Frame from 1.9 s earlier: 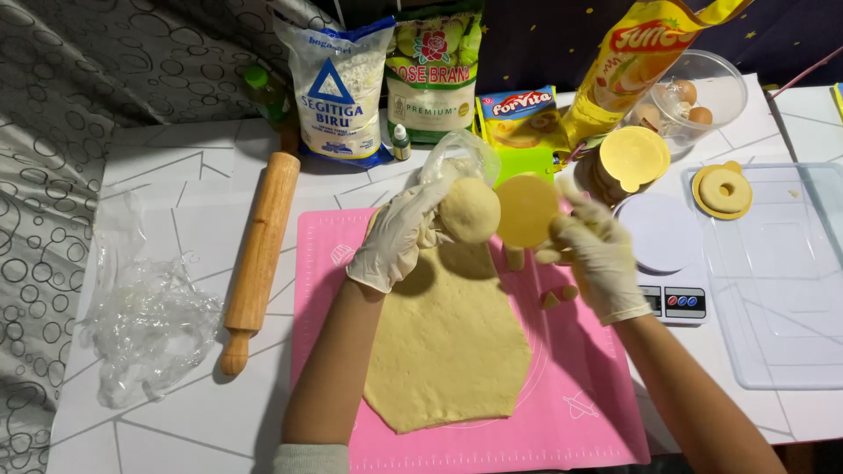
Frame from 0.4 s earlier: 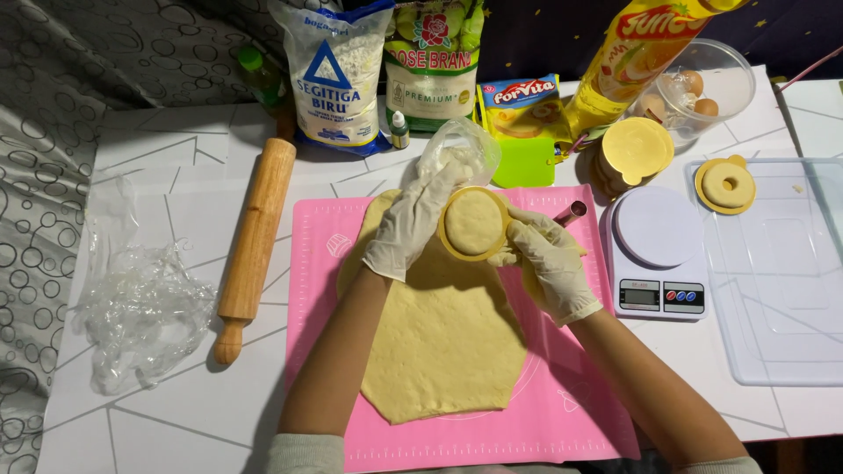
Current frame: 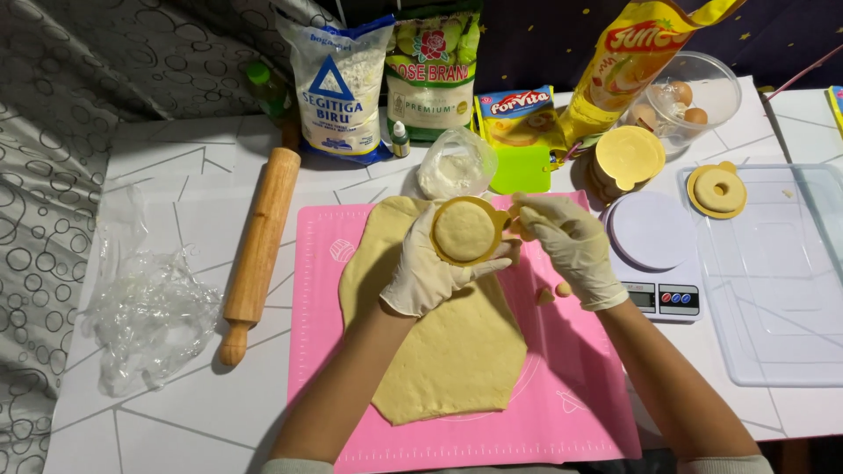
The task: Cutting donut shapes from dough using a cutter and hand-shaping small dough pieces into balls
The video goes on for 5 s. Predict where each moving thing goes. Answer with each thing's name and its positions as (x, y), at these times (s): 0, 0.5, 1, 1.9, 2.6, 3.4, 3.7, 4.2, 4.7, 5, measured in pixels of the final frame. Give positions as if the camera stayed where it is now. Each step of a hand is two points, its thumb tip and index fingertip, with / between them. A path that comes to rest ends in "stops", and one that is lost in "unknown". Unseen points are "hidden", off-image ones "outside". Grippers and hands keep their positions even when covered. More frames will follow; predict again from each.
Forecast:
round dough piece (donut): (465, 230) (451, 225) (445, 239) (442, 238) (444, 237) (444, 232) (448, 236) (449, 238) (447, 237) (455, 240)
round gold base with tab: (468, 232) (453, 230) (448, 241) (445, 240) (447, 239) (447, 236) (450, 239) (451, 240) (448, 240) (457, 241)
small metal tube cutter: (567, 215) (568, 213) (462, 244) (458, 244) (461, 242) (464, 241) (467, 246) (467, 246) (465, 247) (472, 250)
left hand: (439, 199)/(478, 203) (421, 203)/(461, 196) (435, 201)/(461, 214) (429, 197)/(446, 218) (432, 205)/(454, 222) (428, 205)/(450, 219) (430, 204)/(452, 217) (429, 210)/(452, 222) (431, 207)/(453, 217) (428, 215)/(449, 225)
right hand: (513, 211)/(516, 191) (559, 225)/(554, 202) (495, 265)/(473, 234) (479, 267)/(473, 250) (478, 261)/(479, 243) (473, 257)/(486, 240) (478, 259)/(490, 245) (477, 260)/(487, 229) (465, 269)/(469, 237) (478, 270)/(493, 258)

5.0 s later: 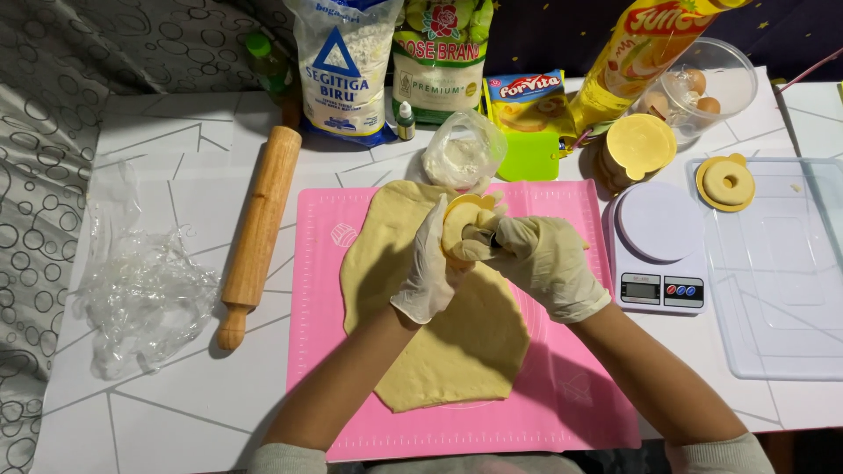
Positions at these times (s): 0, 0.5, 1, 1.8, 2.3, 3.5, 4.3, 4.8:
round dough piece (donut): (461, 225) (459, 225) (454, 222) (445, 216) (444, 213) (429, 211) (420, 206) (441, 213)
round gold base with tab: (464, 226) (461, 226) (457, 225) (446, 217) (445, 214) (431, 212) (422, 207) (445, 217)
small metal tube cutter: (479, 236) (480, 235) (474, 230) (572, 216) (570, 222) (573, 196) (580, 191) (580, 191)
small dough ball: hidden hidden hidden hidden hidden (492, 179) (487, 187) (512, 211)
left hand: (434, 200)/(456, 210) (436, 199)/(458, 207) (434, 198)/(456, 205) (418, 178)/(444, 184) (425, 169)/(441, 186) (395, 180)/(408, 187) (392, 174)/(406, 181) (419, 175)/(433, 179)
right hand: (484, 257)/(500, 245) (479, 250)/(496, 246) (458, 240)/(480, 225) (592, 195)/(583, 208) (569, 202)/(575, 232) (576, 194)/(588, 200) (485, 190)/(501, 182) (516, 199)/(519, 192)

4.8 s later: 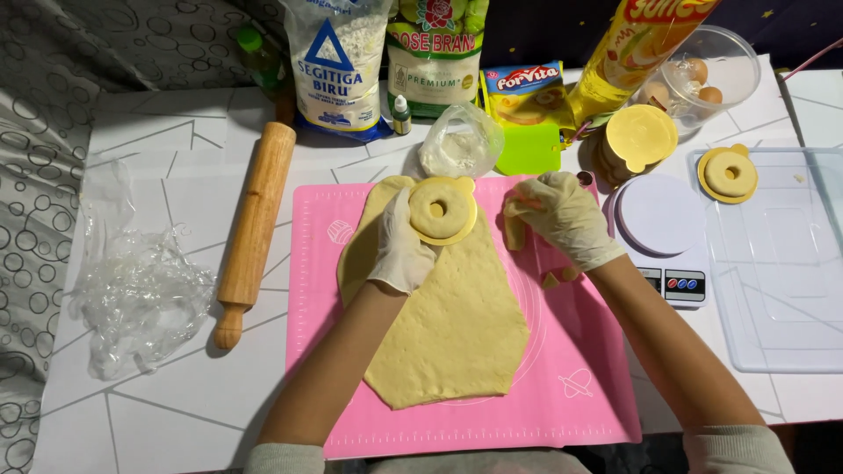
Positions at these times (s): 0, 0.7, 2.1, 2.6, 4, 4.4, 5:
round dough piece (donut): (439, 209) (489, 224) (748, 228) (739, 231) stops
round gold base with tab: (443, 213) (490, 228) (746, 232) (738, 236) stops
green plastic dough scraper: (531, 147) (531, 147) (531, 147) (531, 147) (545, 146) (411, 194) (356, 195)
left hand: (416, 171)/(430, 175) (480, 194)/(486, 192) (436, 183)/(411, 216) (425, 180)/(444, 207) (392, 194)/(390, 170) (372, 158)/(378, 149) (284, 154)/(366, 143)
right hand: (515, 194)/(518, 186) (521, 207)/(518, 206) (776, 235)/(778, 235) (799, 231)/(790, 255) (560, 158)/(573, 134) (437, 184)/(422, 163) (366, 173)/(383, 188)

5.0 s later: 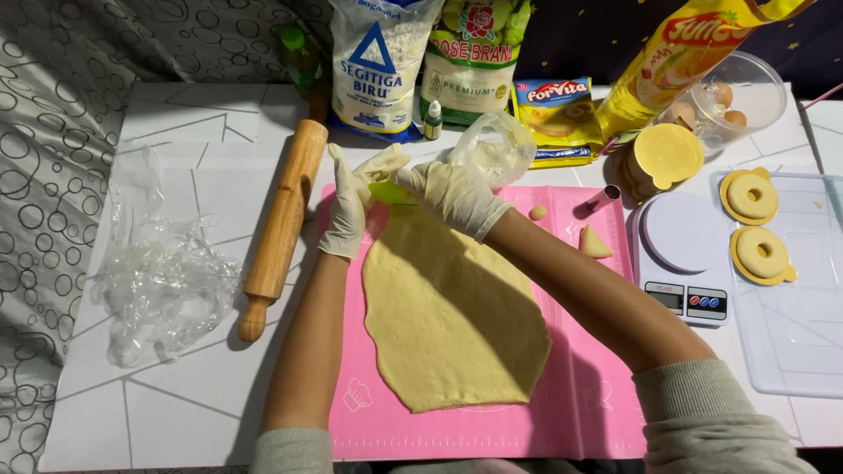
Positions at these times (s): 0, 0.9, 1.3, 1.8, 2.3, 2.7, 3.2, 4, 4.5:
green plastic dough scraper: (393, 194) (427, 198) (461, 198) (515, 192) (575, 149) (559, 157) stops
strip of dough: hidden (435, 192) (435, 192) (435, 192) (473, 189) (474, 189) (422, 192) (391, 192) (450, 183)
left hand: (328, 148)/(404, 143) (384, 158)/(417, 154) (393, 157)/(414, 153) (393, 158)/(408, 159) (443, 184)/(428, 180) (436, 190)/(424, 185) (382, 179)/(391, 162) (390, 173)/(391, 167) (396, 173)/(399, 168)
right hand: (403, 172)/(416, 188) (443, 179)/(448, 191) (487, 190)/(488, 202) (533, 180)/(551, 190) (586, 151)/(605, 149) (571, 152)/(581, 144) (424, 189)/(421, 173) (394, 192)/(396, 180) (452, 182)/(446, 177)

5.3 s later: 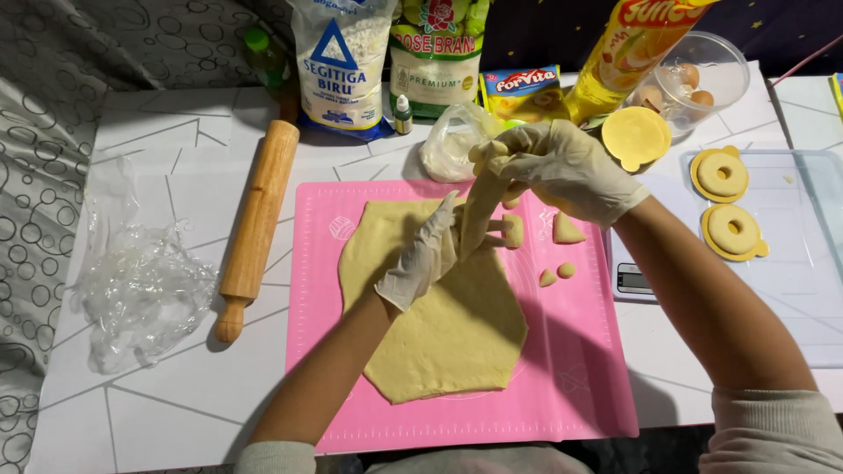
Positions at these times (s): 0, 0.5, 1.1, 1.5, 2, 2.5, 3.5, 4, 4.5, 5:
strip of dough: (482, 200) (469, 233) (468, 207) (466, 203) (487, 215) (489, 219) (502, 215) (503, 216) (516, 227) (516, 247)
left hand: (458, 181)/(486, 196) (473, 208)/(485, 209) (450, 192)/(491, 197) (447, 190)/(480, 195) (475, 209)/(503, 213) (481, 209)/(509, 216) (494, 203)/(518, 198) (493, 202)/(513, 209) (512, 216)/(525, 218) (515, 249)/(514, 250)
right hand: (482, 166)/(481, 163) (515, 242)/(510, 215) (689, 310)/(666, 268) (678, 295)/(671, 259) (680, 300)/(668, 278) (687, 299)/(673, 273) (673, 295)/(671, 285) (664, 298)/(661, 268) (564, 257)/(588, 192) (524, 248)/(514, 226)

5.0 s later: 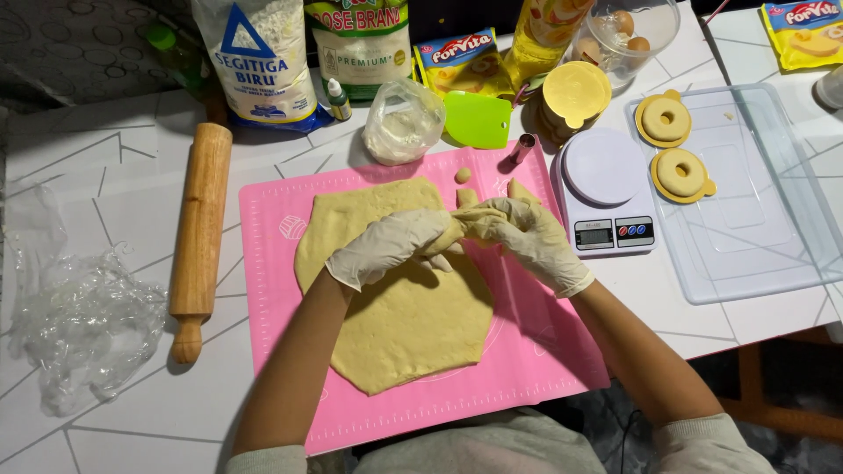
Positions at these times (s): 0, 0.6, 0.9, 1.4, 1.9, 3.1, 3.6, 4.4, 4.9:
green plastic dough scraper: (478, 120) (478, 120) (478, 120) (478, 120) (478, 120) (478, 120) (478, 120) (462, 113) (509, 207)
strip of dough: (468, 224) (464, 220) (562, 178) (600, 166) (607, 160) (610, 168) (516, 264) (475, 267) (476, 270)
left hand: (461, 226)/(465, 227) (460, 215)/(464, 213) (448, 213)/(464, 206) (442, 205)/(459, 201) (417, 183)/(449, 191) (453, 208)/(468, 202) (504, 286)/(506, 277) (463, 257)/(455, 266) (472, 262)/(464, 276)
right hand: (473, 223)/(460, 202) (464, 218)/(459, 197) (572, 157)/(567, 151) (625, 132)/(637, 140) (718, 67)/(701, 89) (639, 140)/(654, 164) (524, 231)/(524, 239) (471, 151)/(481, 92) (510, 204)/(515, 169)

